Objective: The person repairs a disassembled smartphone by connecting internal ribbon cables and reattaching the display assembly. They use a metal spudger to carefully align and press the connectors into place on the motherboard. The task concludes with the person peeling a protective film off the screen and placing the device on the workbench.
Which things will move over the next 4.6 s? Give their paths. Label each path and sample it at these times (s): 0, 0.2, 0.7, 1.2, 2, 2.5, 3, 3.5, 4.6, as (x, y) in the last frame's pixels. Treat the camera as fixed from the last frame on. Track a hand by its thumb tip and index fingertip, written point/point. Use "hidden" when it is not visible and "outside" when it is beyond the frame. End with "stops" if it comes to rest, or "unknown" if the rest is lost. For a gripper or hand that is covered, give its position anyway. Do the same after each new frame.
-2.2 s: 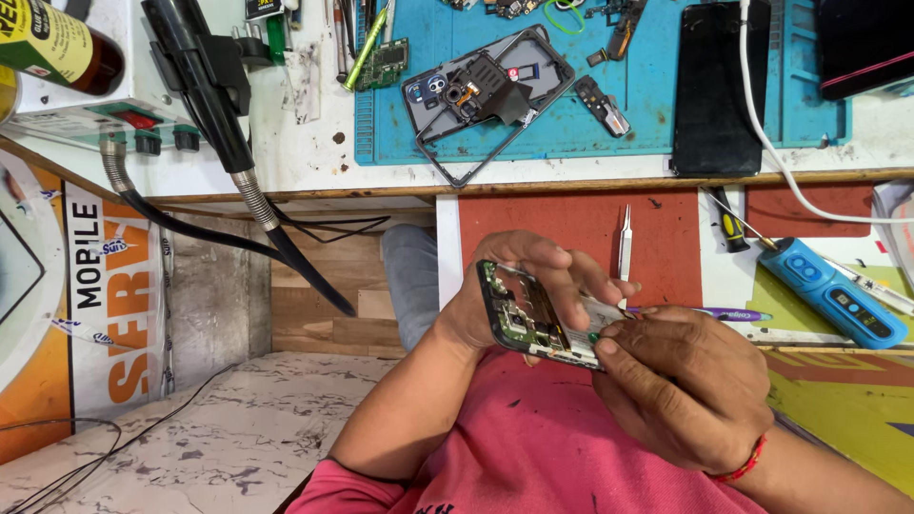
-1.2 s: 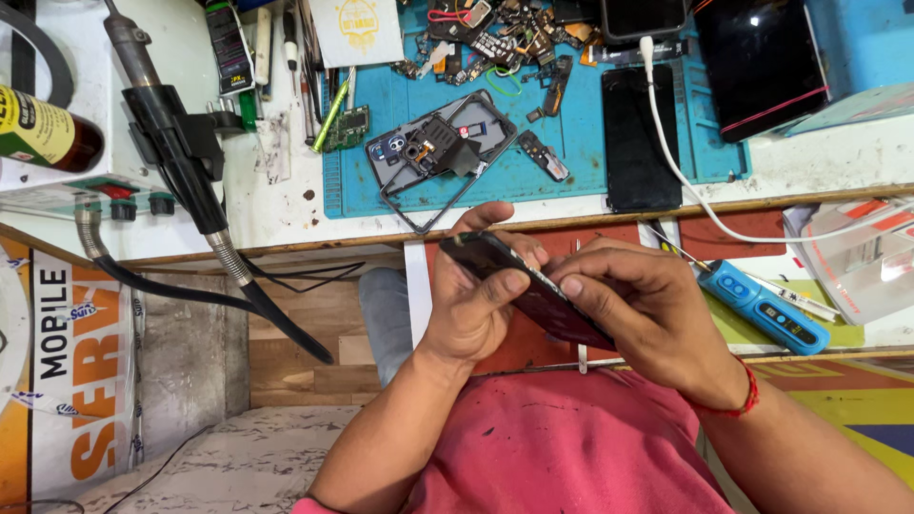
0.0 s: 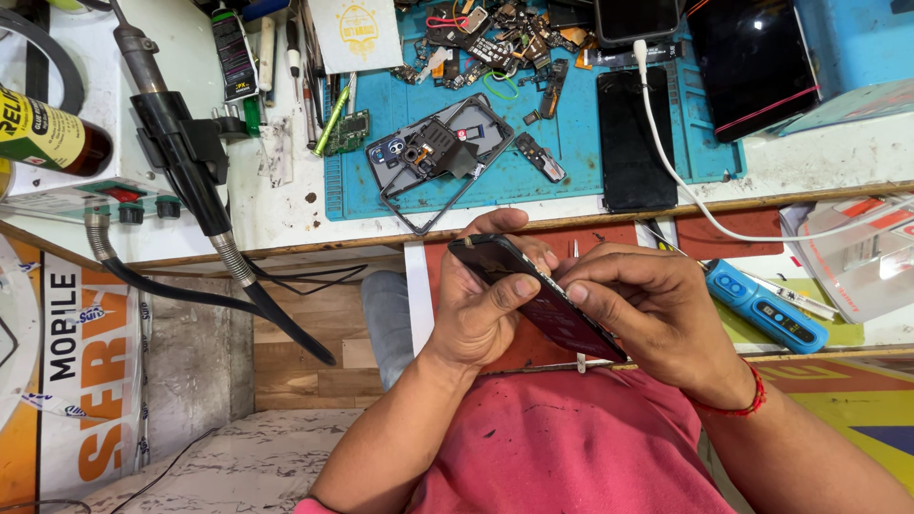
black smartphone with printed screen film and open back: (537, 296) (537, 296) (538, 296) (540, 299) (540, 299) (540, 300) (541, 300) (542, 299) (517, 281)
right hand: (577, 290)/(562, 289) (577, 290)/(563, 287) (577, 291)/(563, 288) (578, 296)/(566, 294) (580, 296)/(566, 292) (579, 296)/(567, 294) (579, 298)/(567, 295) (580, 297)/(568, 294) (564, 260)/(553, 264)

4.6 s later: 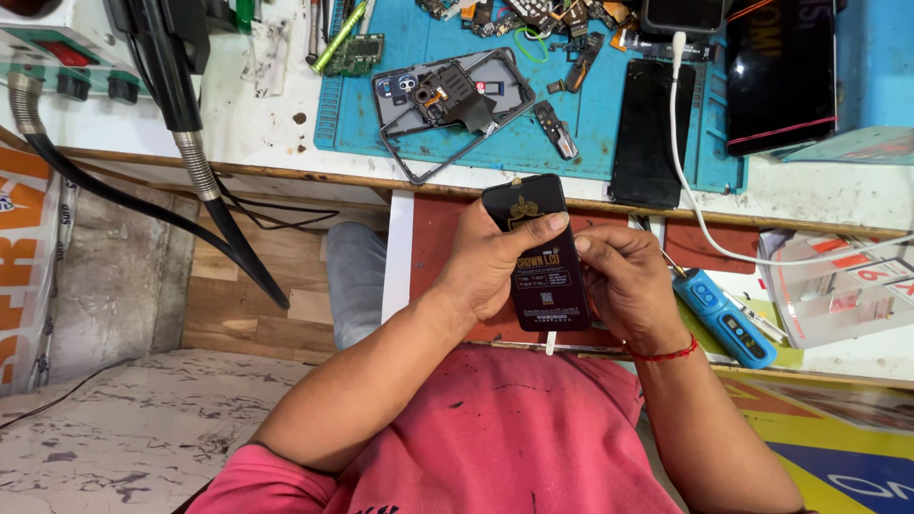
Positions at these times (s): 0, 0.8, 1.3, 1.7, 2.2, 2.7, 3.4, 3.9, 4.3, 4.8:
black smartphone with printed screen film and open back: (537, 254) (534, 253) (532, 253) (531, 253) (538, 251) (551, 242) (542, 253) (543, 274) (555, 282) (560, 285)
left hand: (560, 218)/(551, 204) (552, 221)/(546, 211) (550, 219)/(543, 211) (550, 222)/(542, 212) (559, 219)/(551, 207) (578, 211)/(567, 197) (566, 222)/(557, 206) (565, 250)/(577, 201) (572, 266)/(592, 205) (582, 274)/(599, 212)
right hand: (584, 241)/(571, 244) (579, 240)/(567, 243) (578, 242)/(567, 241) (578, 242)/(566, 243) (585, 240)/(574, 239) (600, 235)/(590, 234) (588, 244)/(578, 245) (590, 290)/(573, 277) (603, 307)/(583, 299) (609, 316)/(590, 306)

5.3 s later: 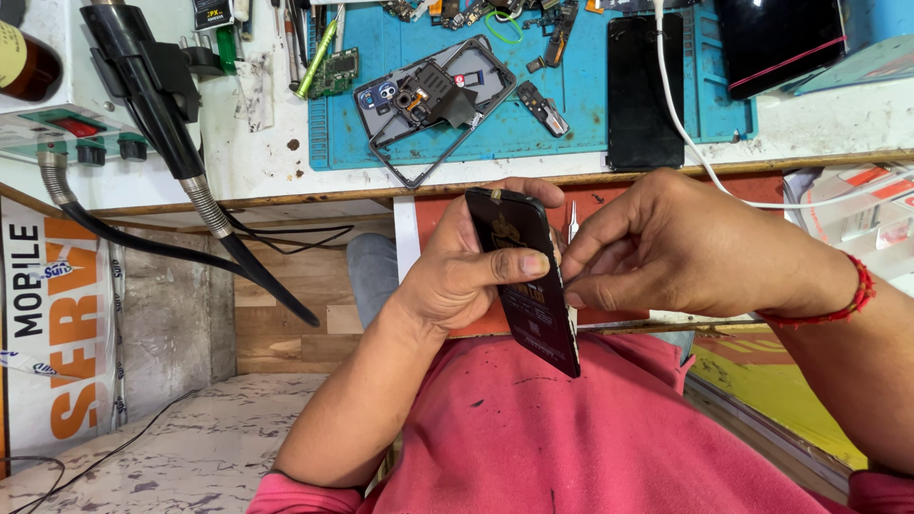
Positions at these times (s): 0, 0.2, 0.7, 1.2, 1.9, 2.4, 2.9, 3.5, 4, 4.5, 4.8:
left hand: (539, 267)/(553, 198) (541, 268)/(554, 199) (538, 266)/(552, 198) (539, 265)/(551, 200) (540, 250)/(551, 189) stops
right hand: (581, 304)/(563, 292) (580, 305)/(564, 297) (583, 298)/(568, 293) (583, 298)/(564, 291) (574, 286)/(561, 275) stops

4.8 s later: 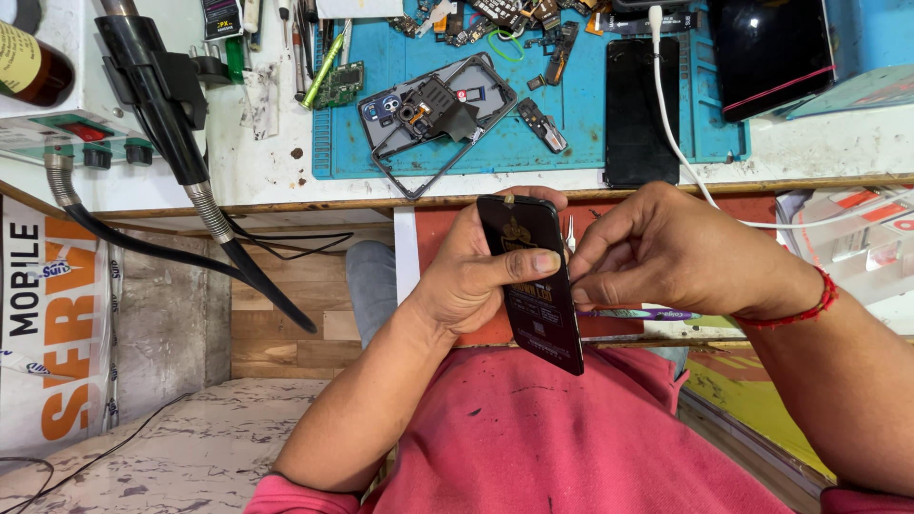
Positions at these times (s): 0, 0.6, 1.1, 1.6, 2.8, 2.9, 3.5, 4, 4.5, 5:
black smartphone with printed screen film and open back: (531, 281) (531, 283) (531, 283) (530, 284) (482, 274) (482, 282) (509, 306) (500, 285) (502, 306) (521, 294)
left hand: (548, 263)/(556, 206) (548, 264)/(558, 208) (549, 264)/(557, 208) (549, 264)/(557, 207) (444, 281)/(500, 176) (448, 278)/(507, 186) (523, 338)/(542, 223) (466, 327)/(495, 201) (495, 320)/(517, 214) (527, 294)/(525, 208)
right hand: (585, 297)/(567, 285) (585, 300)/(567, 288) (585, 300)/(572, 290) (584, 300)/(573, 292) (504, 355)/(507, 304) (530, 328)/(532, 283) (555, 317)/(536, 284) (535, 346)/(527, 299) (540, 354)/(533, 312) (568, 296)/(555, 306)

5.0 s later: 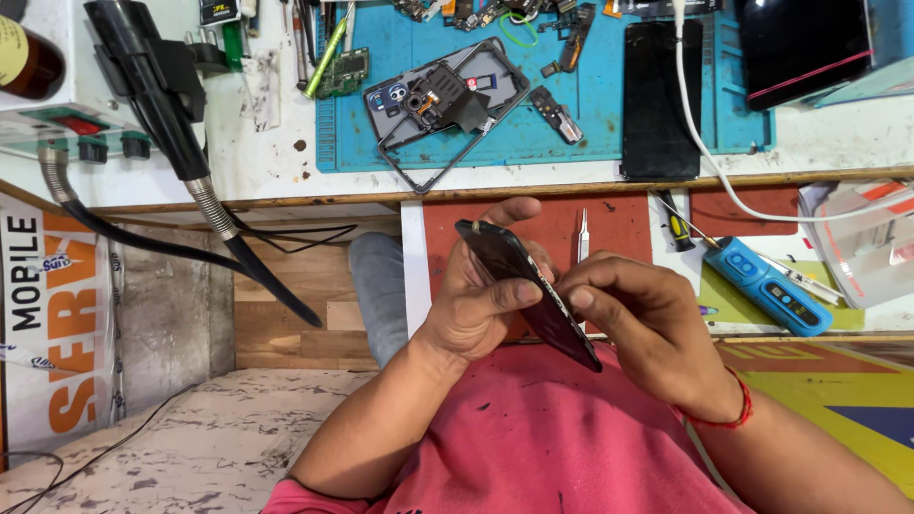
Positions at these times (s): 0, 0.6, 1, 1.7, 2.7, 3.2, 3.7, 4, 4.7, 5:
left hand: (536, 293)/(532, 204) (535, 285)/(527, 206) (536, 287)/(527, 208) (535, 288)/(528, 212) (547, 294)/(548, 216) stops
right hand: (577, 294)/(563, 304) (570, 293)/(562, 295) (568, 295)/(562, 298) (570, 298)/(565, 301) (583, 311)/(572, 311) stops

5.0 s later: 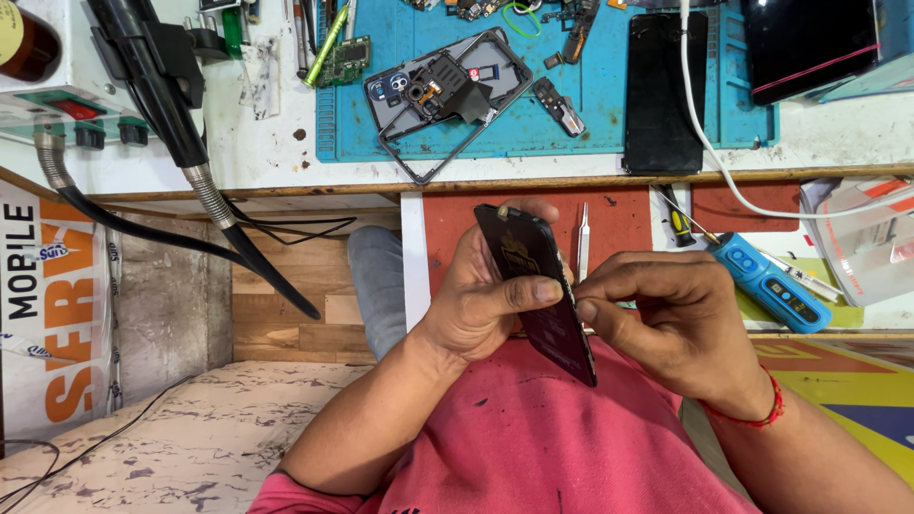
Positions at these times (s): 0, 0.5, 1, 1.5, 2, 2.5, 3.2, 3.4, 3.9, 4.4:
black smartphone with printed screen film and open back: (537, 293) (538, 294) (537, 292) (537, 289) (534, 288) (559, 242) (537, 211) (531, 219) (529, 223) (486, 239)
left hand: (553, 290)/(552, 212) (554, 289)/(552, 211) (550, 285)/(550, 210) (551, 281)/(549, 209) (549, 280)/(544, 209) (584, 225)/(575, 194) (528, 198)/(536, 174) (507, 212)/(531, 201) (494, 222)/(516, 209) (463, 248)/(488, 230)
right hand: (586, 308)/(581, 306) (583, 308)/(579, 306) (584, 306)/(577, 305) (583, 302)/(576, 301) (582, 297)/(574, 299) (614, 246)/(609, 243) (567, 248)/(558, 221) (562, 258)/(550, 230) (565, 255)/(557, 232) (509, 266)/(502, 243)

